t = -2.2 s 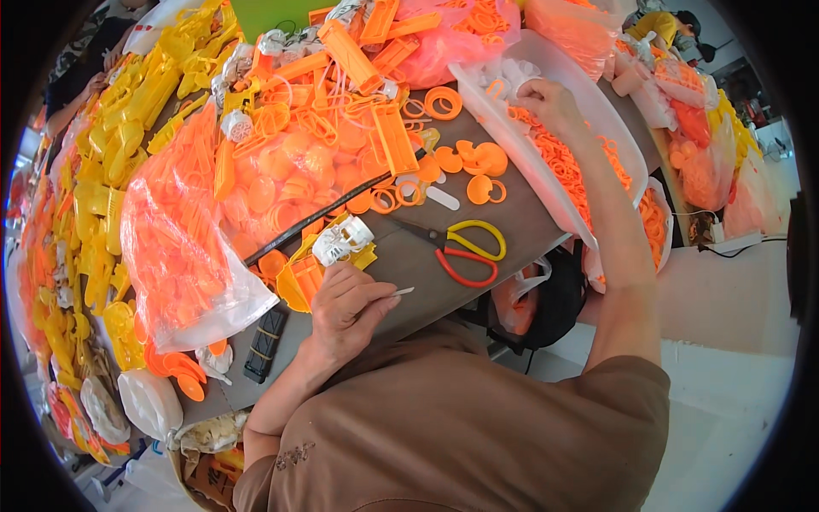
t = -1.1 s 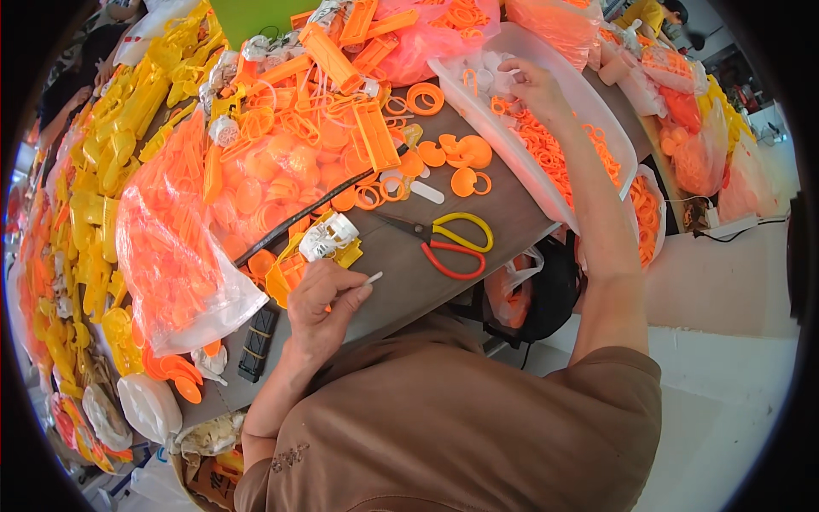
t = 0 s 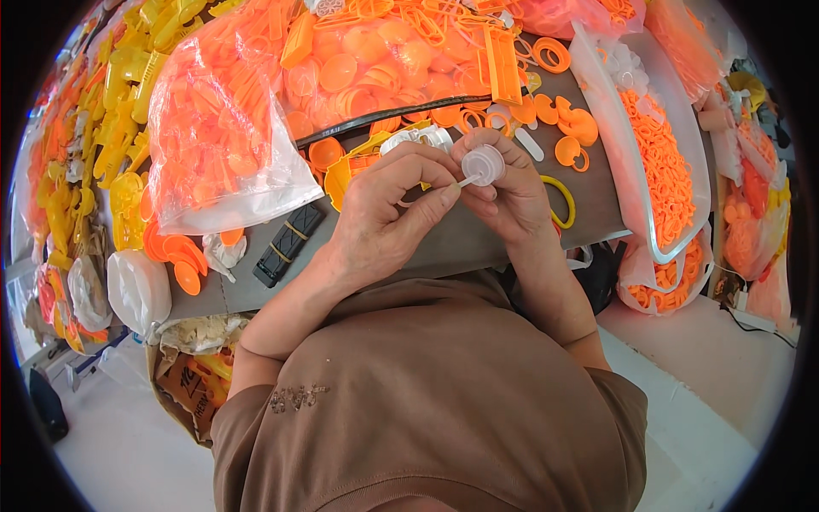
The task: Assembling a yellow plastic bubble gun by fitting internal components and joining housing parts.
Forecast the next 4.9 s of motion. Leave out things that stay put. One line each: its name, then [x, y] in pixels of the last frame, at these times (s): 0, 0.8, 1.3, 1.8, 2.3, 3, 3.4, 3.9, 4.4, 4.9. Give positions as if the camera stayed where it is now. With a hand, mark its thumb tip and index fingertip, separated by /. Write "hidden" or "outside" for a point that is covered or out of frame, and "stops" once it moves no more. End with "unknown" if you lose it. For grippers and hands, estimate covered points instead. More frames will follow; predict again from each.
thin translucent tube: [466, 182] [451, 171] hidden hidden hidden hidden [463, 180] [467, 218] [468, 211] [459, 211]
translucent round bottle connector: [482, 164] [466, 161] [450, 177] [453, 185] [455, 197] [441, 224] [422, 177] [429, 190] [431, 183] [434, 183]
left hand: [452, 196]/[450, 189] [442, 177]/[442, 174] [432, 187]/[434, 186] [431, 196]/[435, 194] [443, 212]/[455, 172] [433, 230]/[446, 198] [419, 195]/[422, 160] [429, 212]/[439, 167] [427, 197]/[438, 171] [427, 189]/[442, 168]
right hand: [490, 162]/[466, 137] [464, 184]/[458, 133] [449, 198]/[449, 148] [445, 211]/[452, 164] [453, 223]/[451, 172] [449, 223]/[449, 216] [515, 186]/[505, 187] [440, 186]/[444, 185] [460, 184]/[450, 165] [457, 194]/[440, 173]

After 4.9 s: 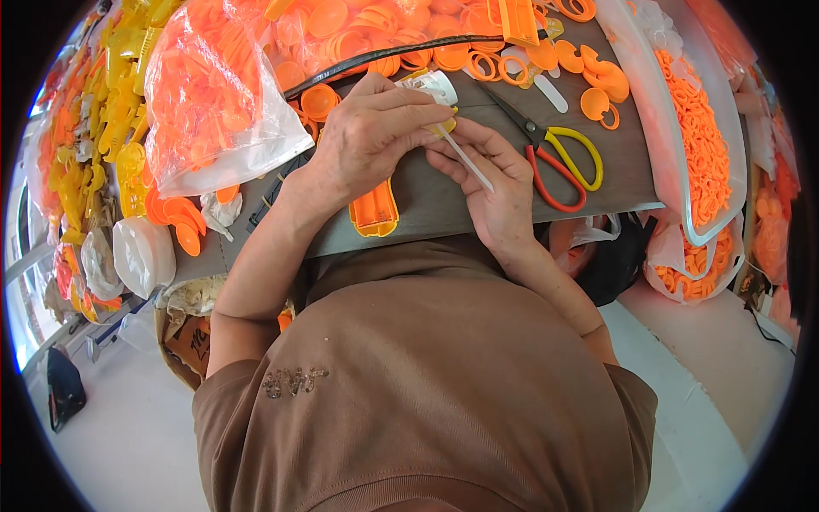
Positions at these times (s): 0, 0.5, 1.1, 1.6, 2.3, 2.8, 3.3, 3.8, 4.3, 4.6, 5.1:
orange ring trigger: hidden hidden hidden hidden hidden hidden [527, 183] [415, 205] [415, 215] [423, 135] [419, 139]
left hand: [431, 135]/[447, 112] [428, 127]/[441, 109] [421, 144]/[441, 116] [362, 159]/[355, 118] [389, 201]/[366, 134] [395, 189]/[372, 122] [438, 225]/[426, 170] [412, 226]/[417, 205] [398, 211]/[404, 194] [397, 182]/[383, 124] [401, 185]/[389, 121]
right hand: [467, 143]/[449, 119] [472, 144]/[445, 119] [503, 135]/[444, 120] [429, 133]/[457, 97] [682, 115]/[686, 103] [675, 135]/[675, 129] [541, 175]/[533, 165] [421, 200]/[419, 181] [436, 229]/[426, 214] [438, 163]/[429, 146] [435, 160]/[431, 149]

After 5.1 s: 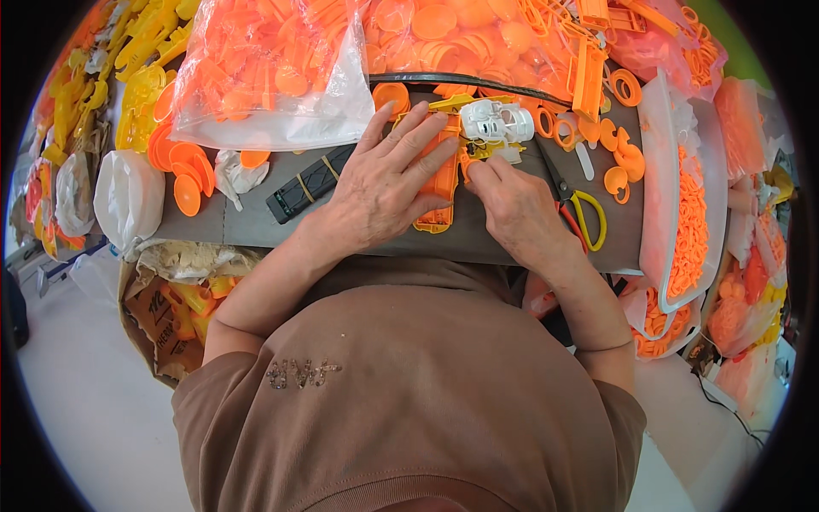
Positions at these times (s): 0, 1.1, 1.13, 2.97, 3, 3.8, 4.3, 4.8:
black battery pack with rubber bands: [310, 186] [321, 179] [321, 178] [397, 82] [399, 80] [340, 193] [346, 191] [346, 191]
left hand: [439, 204]/[453, 143] [318, 204]/[308, 163] [317, 206]/[309, 166] [425, 120]/[408, 80] [427, 120]/[409, 82] [335, 215]/[341, 164] [251, 138]/[241, 121] [123, 71]/[112, 51]
right hand: [475, 191]/[477, 180] [449, 235]/[460, 190] [441, 243]/[454, 191] [420, 236]/[425, 204] [419, 235]/[424, 204] [428, 237]/[430, 201] [437, 230]/[453, 189] [477, 212]/[482, 188]

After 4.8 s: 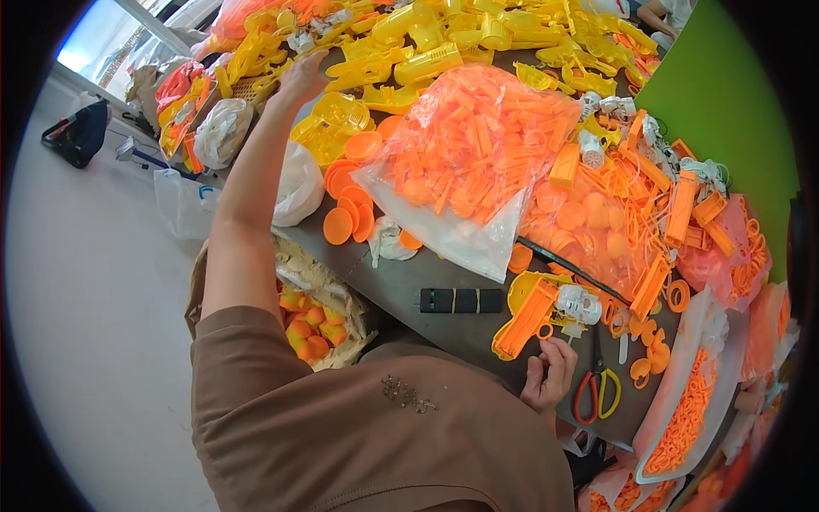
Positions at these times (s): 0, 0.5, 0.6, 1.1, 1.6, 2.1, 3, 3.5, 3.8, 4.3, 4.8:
thin translucent tube: [567, 350] [567, 350] [567, 350] [567, 350] [567, 350] [567, 350] [567, 350] [567, 350] [549, 366] hidden hidden
yellow housing half with motor and orange battery box: [537, 306] [537, 306] [537, 306] [537, 306] [537, 306] [537, 306] [537, 306] [537, 306] [512, 347] [552, 331] [519, 343]
orange ring trigger: [544, 330] [544, 330] [544, 330] [544, 330] [544, 330] [544, 330] [544, 330] [544, 330] [540, 345] [515, 386] hidden
yellow vented housing cover half: [362, 68] [372, 60] [361, 59] [488, 232] [499, 304] [556, 311] [557, 311] [552, 311] [551, 314] [529, 360] [505, 376]
left hand: [326, 77]/[325, 51] [355, 70]/[344, 47] [347, 59]/[333, 33] [479, 194]/[548, 134] [496, 319]/[497, 241] [530, 324]/[550, 271] [531, 322]/[560, 281] [528, 329]/[561, 290] [531, 341]/[572, 282] [507, 378]/[543, 324] [489, 377]/[532, 329]
right hand: [535, 357]/[545, 342] [536, 354]/[545, 342] [533, 354]/[544, 341] [554, 347]/[579, 317] [508, 371]/[516, 343] [567, 364]/[577, 341] [583, 345]/[584, 324] [562, 337]/[580, 316] [561, 344]/[585, 320] [542, 389]/[596, 345] [513, 430]/[588, 336]

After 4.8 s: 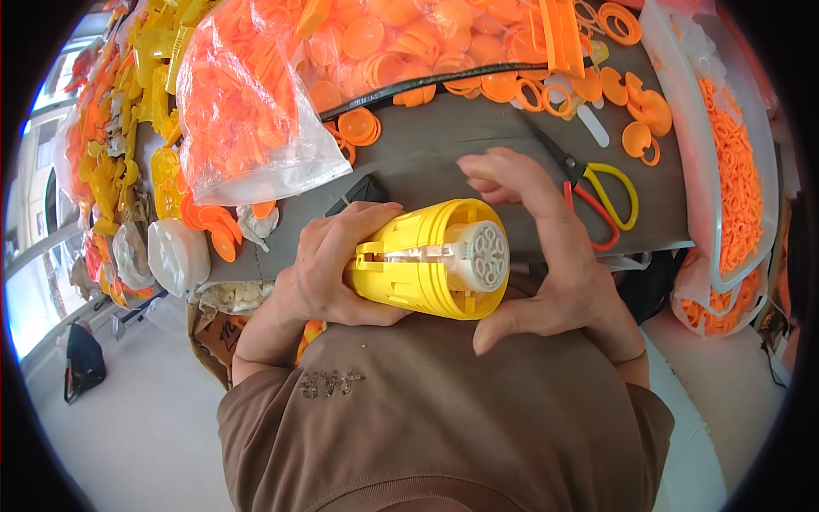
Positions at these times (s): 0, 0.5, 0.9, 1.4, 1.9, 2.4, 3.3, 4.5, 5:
thin translucent tube: hidden hidden hidden hidden hidden hidden hidden [319, 85] [434, 138]
translucent round bottle connector: hidden hidden hidden hidden hidden hidden hidden [291, 110] [389, 171]
yellow housing half with motor and orange battery box: [416, 225] [418, 240] [420, 242] [445, 240] [455, 200] [426, 194] [393, 137] [344, 171] [361, 155]
orange ring trigger: hidden hidden hidden hidden hidden hidden hidden [346, 168] [384, 213]
yellow vented housing cover half: [412, 284] [413, 297] [416, 293] [446, 293] [460, 254] [431, 239] [420, 194] [288, 182] [342, 219]
left hand: [415, 286]/[399, 205] [413, 290]/[401, 215] [420, 291]/[413, 220] [417, 286]/[417, 213] [430, 284]/[419, 166] [301, 182]/[376, 148] [436, 255]/[448, 122] [255, 219]/[324, 114] [348, 262]/[389, 154]
right hand: [471, 345]/[481, 159] [442, 355]/[449, 202] [441, 351]/[459, 209] [462, 328]/[478, 210] [473, 297]/[532, 177] [455, 284]/[527, 165] [435, 250]/[441, 78] [436, 274]/[438, 168] [368, 245]/[388, 130]

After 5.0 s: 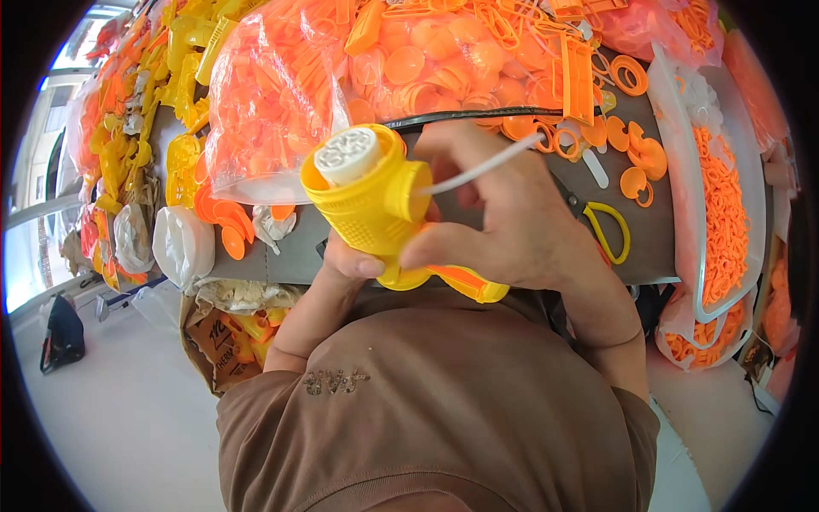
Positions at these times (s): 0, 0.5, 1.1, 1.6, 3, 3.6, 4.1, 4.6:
thin translucent tube: [482, 168] [472, 191] [469, 221] [394, 157] [423, 182] [432, 135] [438, 100] [439, 95]
translucent round bottle connector: [418, 191] [420, 206] [417, 230] [343, 186] [362, 208] [377, 133] hidden hidden
yellow housing half with motor and orange battery box: [399, 173] [407, 191] [405, 209] [375, 206] [402, 223] [446, 202] [468, 205] [459, 202]
orange ring trigger: [420, 225] [443, 265] [439, 262] [397, 221] [424, 233] [423, 174] [451, 172] [441, 169]
yellow vented housing cover half: [374, 228] [393, 258] [394, 271] [347, 237] [376, 257] [387, 205] [409, 201] [397, 204]
orange round end cap: [633, 182] [633, 182] [633, 182] [633, 182] [633, 182] [631, 181] [614, 191] [523, 191]
left hand: [372, 268]/[415, 176] [350, 248]/[399, 149] [358, 260]/[388, 171] [300, 238]/[323, 141] [334, 258]/[338, 162] [332, 168]/[368, 126] [369, 158]/[391, 122] [366, 164]/[373, 120]
right hand: [404, 252]/[428, 155] [399, 233]/[445, 209] [441, 269]/[456, 258] [494, 288]/[478, 195] [487, 258]/[472, 211] [632, 192]/[640, 181] [622, 181]/[628, 185] [536, 187]/[511, 166]

